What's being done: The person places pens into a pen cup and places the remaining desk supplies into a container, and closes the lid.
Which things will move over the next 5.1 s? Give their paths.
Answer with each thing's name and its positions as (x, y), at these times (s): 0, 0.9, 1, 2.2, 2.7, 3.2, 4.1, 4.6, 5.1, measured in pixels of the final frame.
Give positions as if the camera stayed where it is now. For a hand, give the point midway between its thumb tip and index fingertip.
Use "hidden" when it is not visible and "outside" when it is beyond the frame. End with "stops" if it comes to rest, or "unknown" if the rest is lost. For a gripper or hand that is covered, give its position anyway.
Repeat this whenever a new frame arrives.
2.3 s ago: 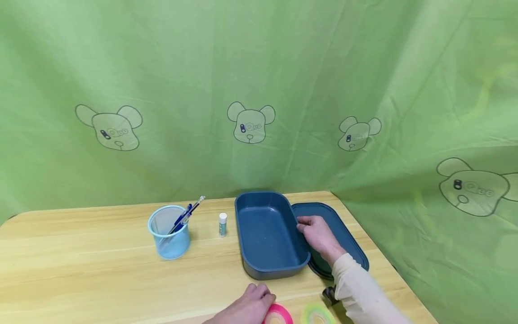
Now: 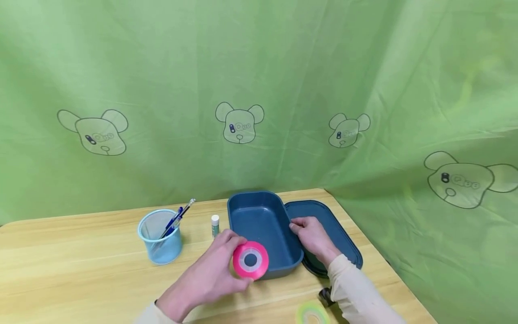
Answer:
pink tape roll: (251, 260) (268, 234) (271, 234) (274, 250) stops
left hand: (263, 260) (279, 232) (281, 232) (286, 233) (290, 237) (312, 279) (326, 311) (326, 315) (322, 314)

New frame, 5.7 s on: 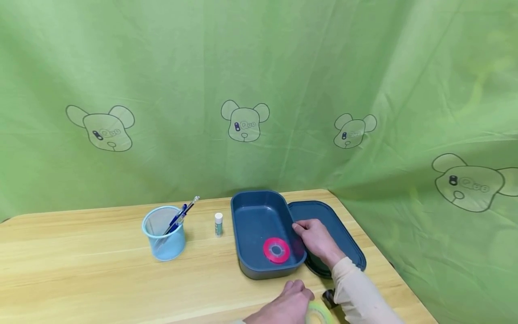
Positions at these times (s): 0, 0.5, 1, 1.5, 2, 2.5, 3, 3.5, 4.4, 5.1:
yellow-green tape roll: (317, 316) (314, 315) (302, 294) (285, 255) (277, 232) (273, 219) (273, 218) (273, 220) (269, 227) (268, 226)
left hand: (329, 314) (325, 312) (314, 294) (298, 255) (289, 231) (285, 218) (284, 217) (284, 218) (283, 214) (268, 210)

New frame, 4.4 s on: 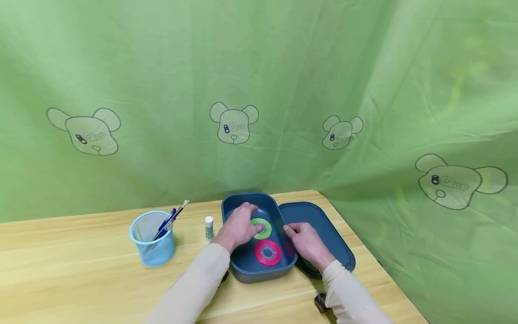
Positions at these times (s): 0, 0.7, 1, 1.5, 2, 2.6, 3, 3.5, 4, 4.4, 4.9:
left hand: (274, 216) (259, 212) (242, 209) (226, 216) (222, 224) (223, 229) (223, 228) (223, 228) (223, 228) (224, 229) (228, 228)

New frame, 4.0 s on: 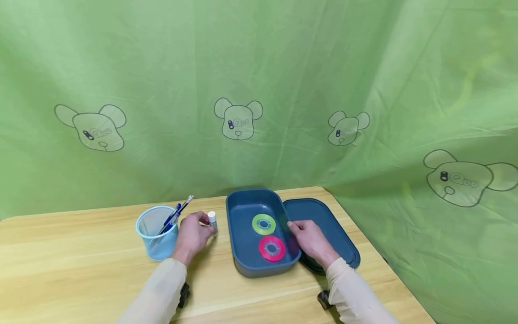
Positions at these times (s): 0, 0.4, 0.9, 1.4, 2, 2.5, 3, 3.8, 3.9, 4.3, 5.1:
white and teal glue stick: (213, 223) (215, 223) (218, 222) (229, 219) (242, 219) (244, 219) (241, 218) (251, 232) stops
left hand: (227, 224) (229, 225) (232, 224) (242, 220) (256, 218) (256, 216) (254, 216) (246, 210) (243, 211) (242, 221) (243, 220)
right hand: (302, 228) (305, 228) (304, 228) (304, 229) (302, 228) (303, 228) (301, 228) (304, 228) (301, 227) (301, 227) (354, 221)

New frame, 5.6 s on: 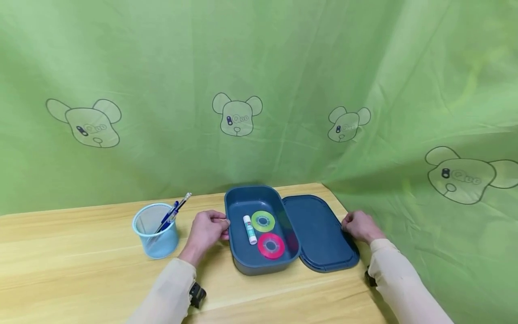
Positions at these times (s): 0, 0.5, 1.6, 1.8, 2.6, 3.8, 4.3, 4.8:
dark blue container lid: (319, 230) (319, 230) (320, 210) (313, 210) (268, 213) (278, 198) (272, 207) (267, 220)
left hand: (241, 218) (241, 219) (241, 219) (237, 215) (247, 208) (248, 199) (247, 203) (249, 213)
right hand: (355, 226) (357, 226) (359, 206) (352, 204) (309, 206) (315, 184) (309, 192) (305, 199)

